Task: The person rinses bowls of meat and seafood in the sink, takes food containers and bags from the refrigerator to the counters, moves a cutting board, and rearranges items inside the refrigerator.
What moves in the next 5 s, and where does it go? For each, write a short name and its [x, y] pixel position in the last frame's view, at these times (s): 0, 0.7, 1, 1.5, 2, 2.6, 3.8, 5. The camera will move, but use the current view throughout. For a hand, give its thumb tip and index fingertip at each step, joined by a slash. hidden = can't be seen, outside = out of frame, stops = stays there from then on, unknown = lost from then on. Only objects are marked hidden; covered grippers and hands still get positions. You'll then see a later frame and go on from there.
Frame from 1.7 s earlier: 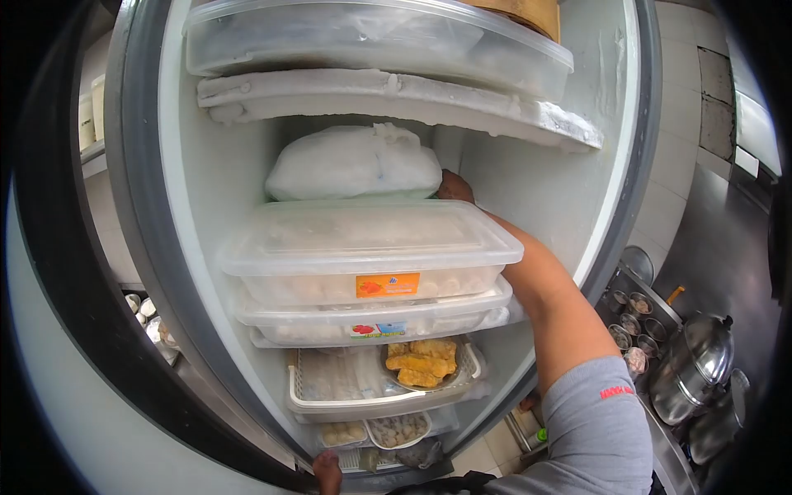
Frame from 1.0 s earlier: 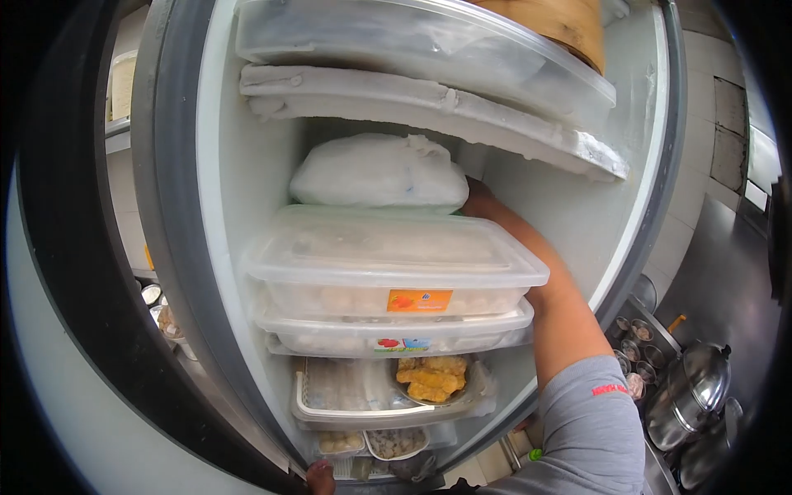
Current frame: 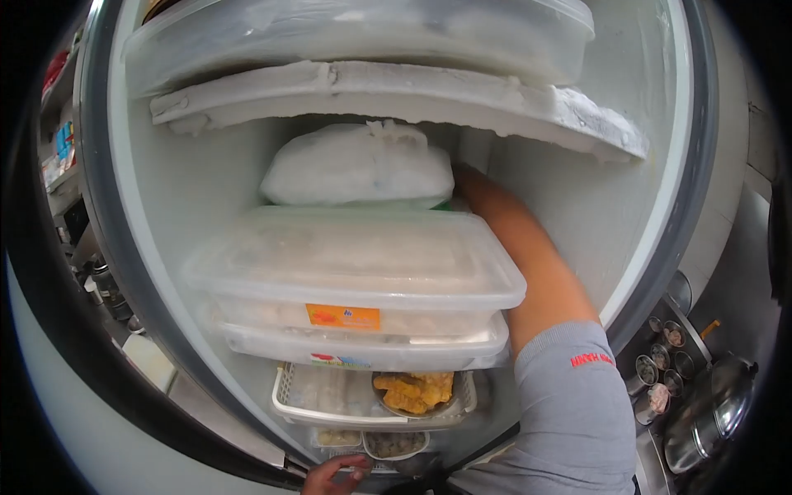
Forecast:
left hand: [355, 471]/[357, 461] [467, 346]/[415, 273] [464, 348]/[414, 276] [466, 349]/[413, 276] [466, 351]/[413, 278] [460, 345]/[422, 280] [451, 354]/[422, 295] [449, 363]/[392, 282]

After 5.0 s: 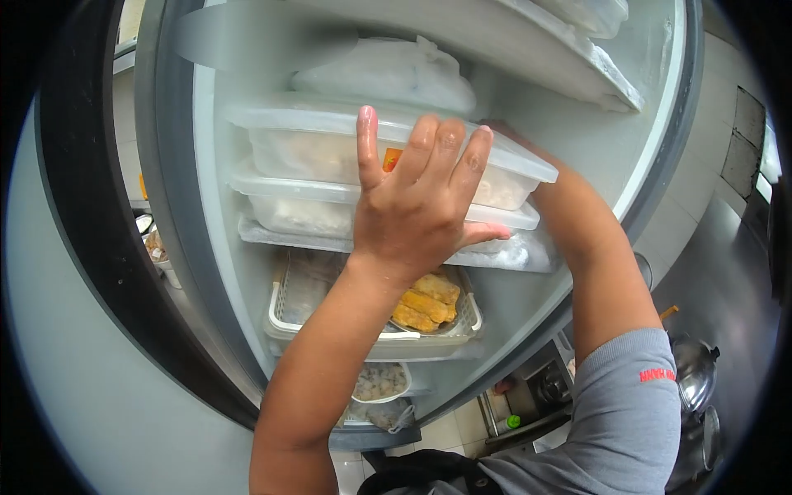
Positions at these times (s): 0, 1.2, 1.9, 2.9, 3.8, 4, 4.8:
clear plastic bag of pale rolls: hidden hidden hidden [598, 402] outside hidden hidden
left hand: [513, 225]/[479, 136] [518, 226]/[491, 134] [520, 235]/[493, 138] [539, 427]/[569, 374] unknown
right hand: [486, 156]/[487, 147] [476, 127]/[474, 121] [485, 119]/[485, 109] [654, 384]/[657, 377] outside outside unknown

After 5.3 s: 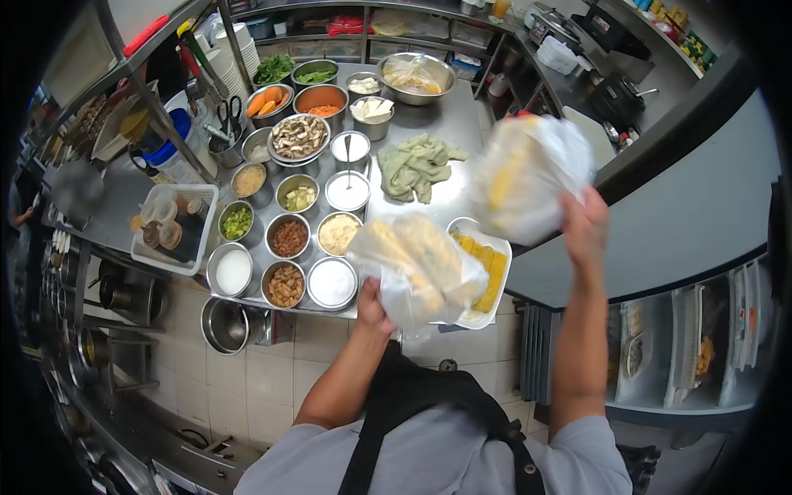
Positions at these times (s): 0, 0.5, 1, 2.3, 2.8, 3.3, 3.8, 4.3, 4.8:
clear plastic bag of pale rolls: [417, 267] [427, 173] [434, 184] hidden hidden hidden hidden hidden hidden
knotted white plastic bag of yellow rolls: [530, 177] [584, 440] [582, 459] hidden hidden hidden hidden [752, 349] hidden
left hand: [370, 276]/[395, 253] [408, 170]/[418, 166] [430, 185]/[433, 189] unknown
right hand: [564, 194]/[561, 190] [601, 445]/[602, 444] [592, 473]/[595, 467] unknown

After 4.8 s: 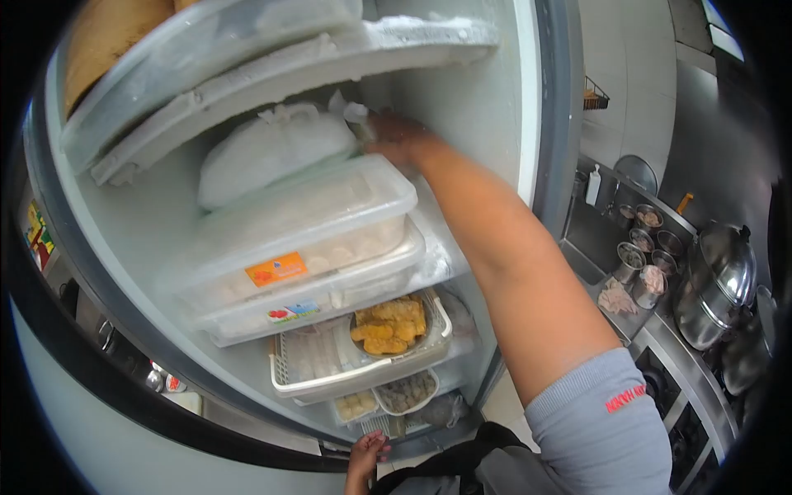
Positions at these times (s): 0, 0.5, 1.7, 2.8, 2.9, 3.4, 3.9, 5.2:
knotted white plastic bag of yellow rolls: [360, 126] [359, 130] [372, 135] [384, 127] [383, 113] [444, 137] [480, 248] [522, 421]
left hand: [383, 438]/[382, 434] [401, 447]/[396, 442] [424, 452]/[415, 440] [363, 148]/[351, 128] [364, 123]/[355, 129] [366, 80]/[411, 111] [385, 311]/[380, 242] [503, 437]/[468, 419]
right hand: [362, 150]/[370, 109] [377, 158]/[369, 117] [383, 170]/[388, 130] [403, 149]/[401, 104] [410, 139]/[411, 89] [464, 204]/[450, 166] [630, 416]/[706, 204] [554, 427]/[531, 379]

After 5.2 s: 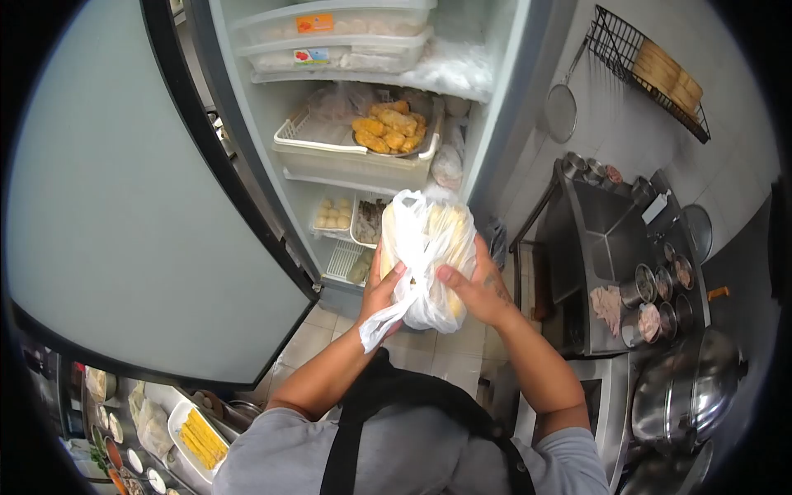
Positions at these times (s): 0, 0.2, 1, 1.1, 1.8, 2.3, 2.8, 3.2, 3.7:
knotted white plastic bag of yellow rolls: [426, 262] [413, 213] outside outside outside [463, 17] [465, 19] [467, 14] [478, 20]
left hand: [400, 265]/[390, 238] [384, 215]/[380, 189] outside outside outside [478, 2]/[467, 13] [457, 12]/[449, 16] [436, 3]/outside outside
right hand: [438, 272]/[458, 227] [417, 252]/[477, 180] outside outside outside/[464, 11] [442, 18]/[454, 30] [447, 26]/[452, 34] [445, 15]/[474, 5] [441, 28]/[444, 7]

